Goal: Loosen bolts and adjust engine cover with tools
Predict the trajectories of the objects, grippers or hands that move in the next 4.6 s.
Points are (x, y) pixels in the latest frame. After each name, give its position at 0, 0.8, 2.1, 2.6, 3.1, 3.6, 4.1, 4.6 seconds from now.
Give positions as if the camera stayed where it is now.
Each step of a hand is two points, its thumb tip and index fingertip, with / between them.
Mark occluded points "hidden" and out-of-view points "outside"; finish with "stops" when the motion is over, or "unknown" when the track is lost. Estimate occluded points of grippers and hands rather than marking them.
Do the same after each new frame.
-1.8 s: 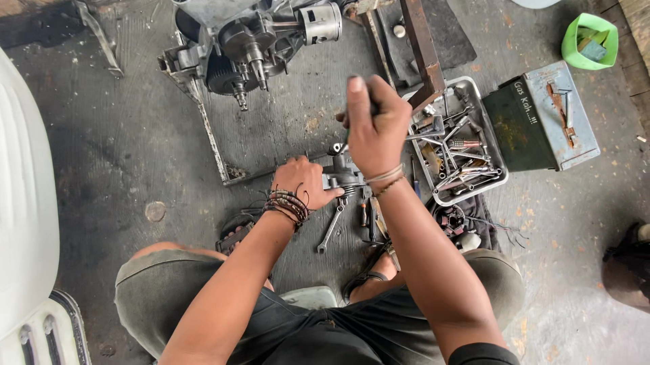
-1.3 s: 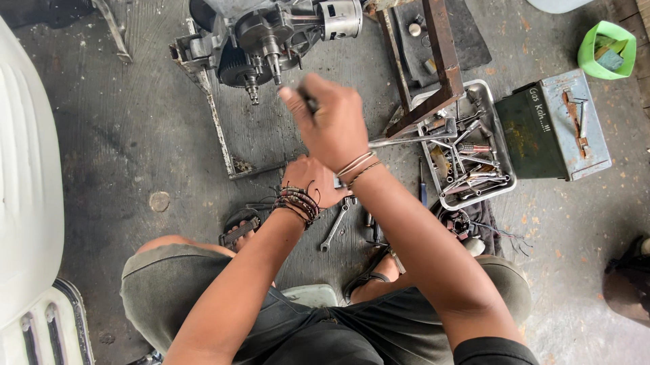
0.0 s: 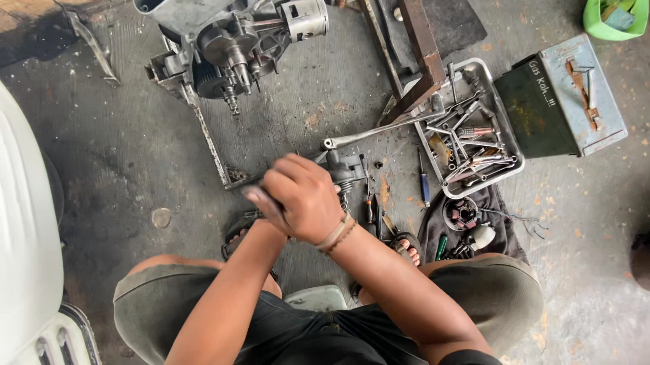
green-handled long screwdriver: (318, 158) (357, 169) (372, 148) (374, 174) (374, 166) (362, 166) (370, 148) (377, 167)
grey engine cover with kick-start lever: (340, 170) (323, 174) (329, 185) stops
left hand: (317, 174)/(296, 180) (332, 191)/(302, 181) (335, 203)/(305, 190) stops
right hand: (250, 194)/(269, 197) (421, 157)/(389, 180) (432, 108)/(409, 138) (440, 152)/(412, 180) (437, 136)/(405, 167) (417, 129)/(384, 162) (434, 103)/(403, 136) (448, 148)/(418, 174)

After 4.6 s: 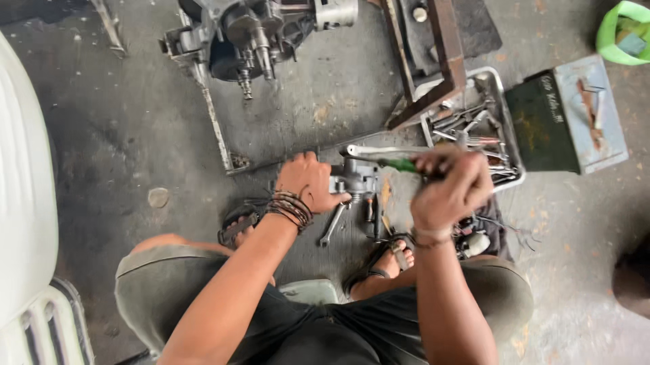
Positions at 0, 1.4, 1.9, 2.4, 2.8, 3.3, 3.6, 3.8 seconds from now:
green-handled long screwdriver: (400, 164) (408, 155) (410, 159) (384, 149) (382, 151) (390, 170) (382, 144) (392, 155)
right hand: (477, 153)/(442, 176) (511, 132)/(460, 155) (487, 136)/(446, 160) (437, 127)/(404, 145) (437, 122)/(396, 146) (459, 156)/(416, 179) (440, 98)/(404, 127) (459, 136)/(422, 154)

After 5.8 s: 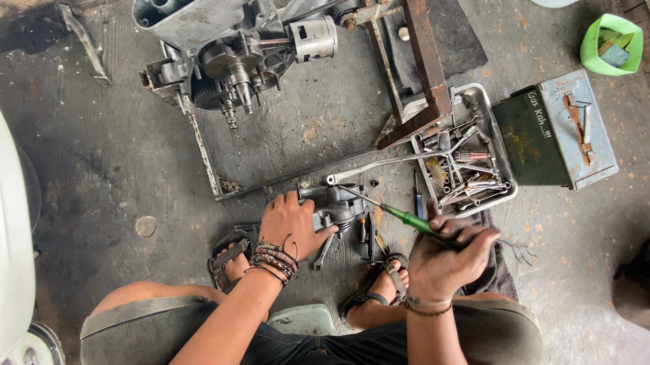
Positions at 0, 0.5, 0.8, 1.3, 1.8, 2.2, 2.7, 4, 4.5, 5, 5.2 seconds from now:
green-handled long screwdriver: (404, 217) (374, 238) (382, 235) (376, 233) (370, 229) (364, 223) (367, 221) (356, 195) (357, 192) (361, 199) (362, 197)
dark metal shaft with round disc end: (439, 236) (382, 272) hidden hidden hidden hidden hidden (412, 259) (393, 267) (400, 286) (423, 293)
grey engine cover with kick-start lever: (327, 208) (325, 195) (323, 195) (325, 196) (299, 203) (294, 197) (296, 193) (333, 211) (334, 210) (333, 207) (332, 203)
left hand: (337, 229)/(304, 215) (336, 215)/(305, 203) (336, 216)/(304, 204) (335, 212)/(305, 185) (359, 224)/(366, 192) (353, 211)/(370, 179) (351, 203)/(358, 186) (345, 189)/(355, 180) stops
right hand: (495, 235)/(464, 242) (410, 261)/(394, 259) (415, 260)/(405, 253) (398, 256)/(394, 253) (390, 254)/(389, 238) (380, 238)/(386, 220) (427, 250)/(405, 214) (396, 273)/(406, 259) (386, 280)/(408, 253) (394, 296)/(420, 267) (411, 302)/(434, 277)

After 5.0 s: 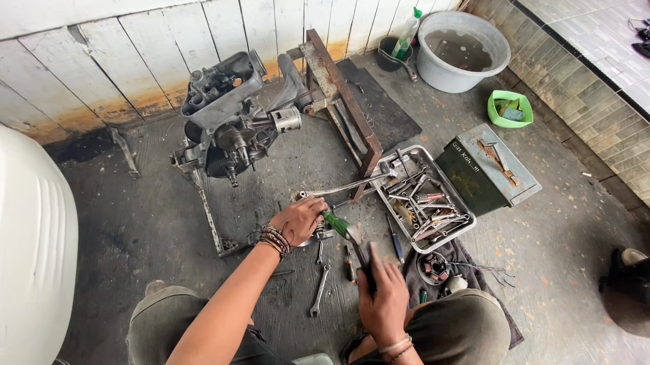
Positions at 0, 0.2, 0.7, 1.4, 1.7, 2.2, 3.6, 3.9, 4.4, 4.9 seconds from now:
green-handled long screwdriver: (333, 220) (334, 220) (339, 235) (349, 238) (351, 236) (355, 241) (353, 226) (353, 228) (359, 233) (357, 235)
dark metal shaft with round disc end: (363, 262) (379, 262) (374, 247) (395, 258) (401, 257) (409, 266) (395, 239) (395, 242) (389, 262) (407, 268)
grey engine cover with kick-start lever: (313, 229) (312, 228) (283, 226) stops
left hand: (321, 215)/(327, 208) (320, 217)/(327, 205) (330, 230)/(331, 217) (323, 228)/(334, 218) (321, 227)/(331, 217) (319, 229)/(335, 215) (318, 221)/(333, 212) stops
right hand: (360, 272)/(373, 243) (372, 272)/(383, 248) (352, 255)/(357, 238) (376, 261)/(383, 251) (381, 257)/(387, 248) (393, 263)/(398, 259) (379, 235)/(378, 230) (386, 239)/(380, 229) (382, 272)/(389, 265) (406, 266)/(401, 261)

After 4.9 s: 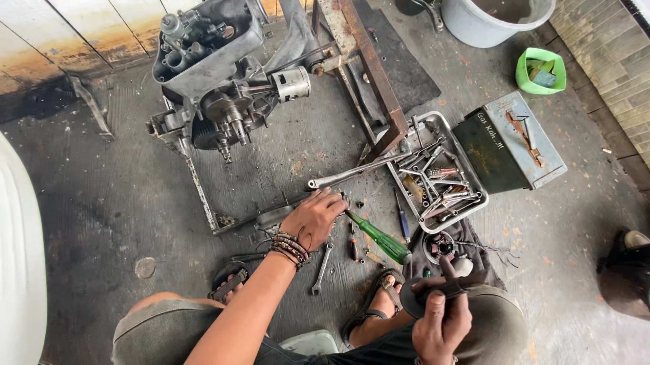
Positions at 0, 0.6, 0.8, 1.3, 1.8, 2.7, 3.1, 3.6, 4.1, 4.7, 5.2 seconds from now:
green-handled long screwdriver: (371, 230) (371, 234) (368, 230) (364, 228) (363, 230) (365, 233) (376, 240) (407, 248) (433, 262) (430, 275) (407, 269)
dark metal shaft with round disc end: (439, 291) (467, 319) (436, 295) (482, 319) (546, 348) (460, 289) (444, 277) (503, 280) (535, 283) (618, 308) (534, 306)
grey engine cover with kick-start lever: (287, 216) (288, 216) (284, 213) (289, 217) (299, 216) (291, 216) (294, 218) (322, 220) (333, 216) (340, 214) (339, 212)
left hand: (323, 213)/(344, 205) (333, 218)/(345, 207) (330, 214)/(343, 207) (320, 211)/(343, 204) (332, 211)/(344, 202) (328, 214)/(343, 204) (336, 220)/(346, 211) (340, 222)/(348, 201) (342, 235)/(339, 202) (348, 238)/(327, 204) (349, 240)/(324, 203)
right hand: (440, 292)/(430, 278) (464, 320)/(451, 299) (428, 298)/(423, 296) (444, 311)/(435, 301) (459, 316)/(469, 295) (412, 282)/(415, 270) (399, 267)/(412, 252) (453, 273)/(450, 259) (502, 277)/(487, 276) (494, 270)/(475, 277) (416, 269)/(424, 264)

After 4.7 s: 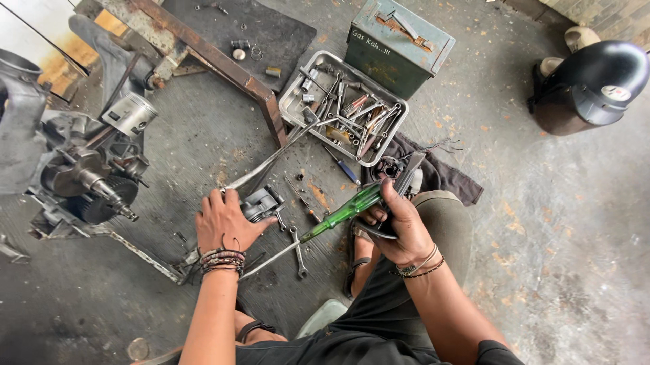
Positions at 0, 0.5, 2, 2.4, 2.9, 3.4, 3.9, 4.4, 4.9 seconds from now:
green-handled long screwdriver: (327, 224) (332, 221) (301, 241) (302, 245) stops
dark metal shaft with round disc end: (398, 190) (382, 205) (330, 225) (330, 224) (335, 225) stops
grey engine cover with kick-start lever: (252, 207) (251, 205) (242, 208) (239, 207) (242, 207) (250, 203) (257, 204) (265, 208) (259, 209)
left hand: (274, 223)/(234, 205) (275, 225)/(233, 206) (263, 227)/(221, 212) (260, 225)/(219, 209) (260, 224)/(220, 210) (268, 222)/(230, 209) (275, 224)/(234, 212) (283, 225)/(242, 212) (278, 218)/(234, 203)
right hand: (389, 182)/(378, 198) (342, 215)/(350, 205) (329, 233)/(336, 244) (331, 237)/(341, 237) (324, 222)/(332, 218) (335, 191)/(344, 180) (375, 185)/(376, 183) (396, 200)/(391, 195) (349, 212)/(344, 206)

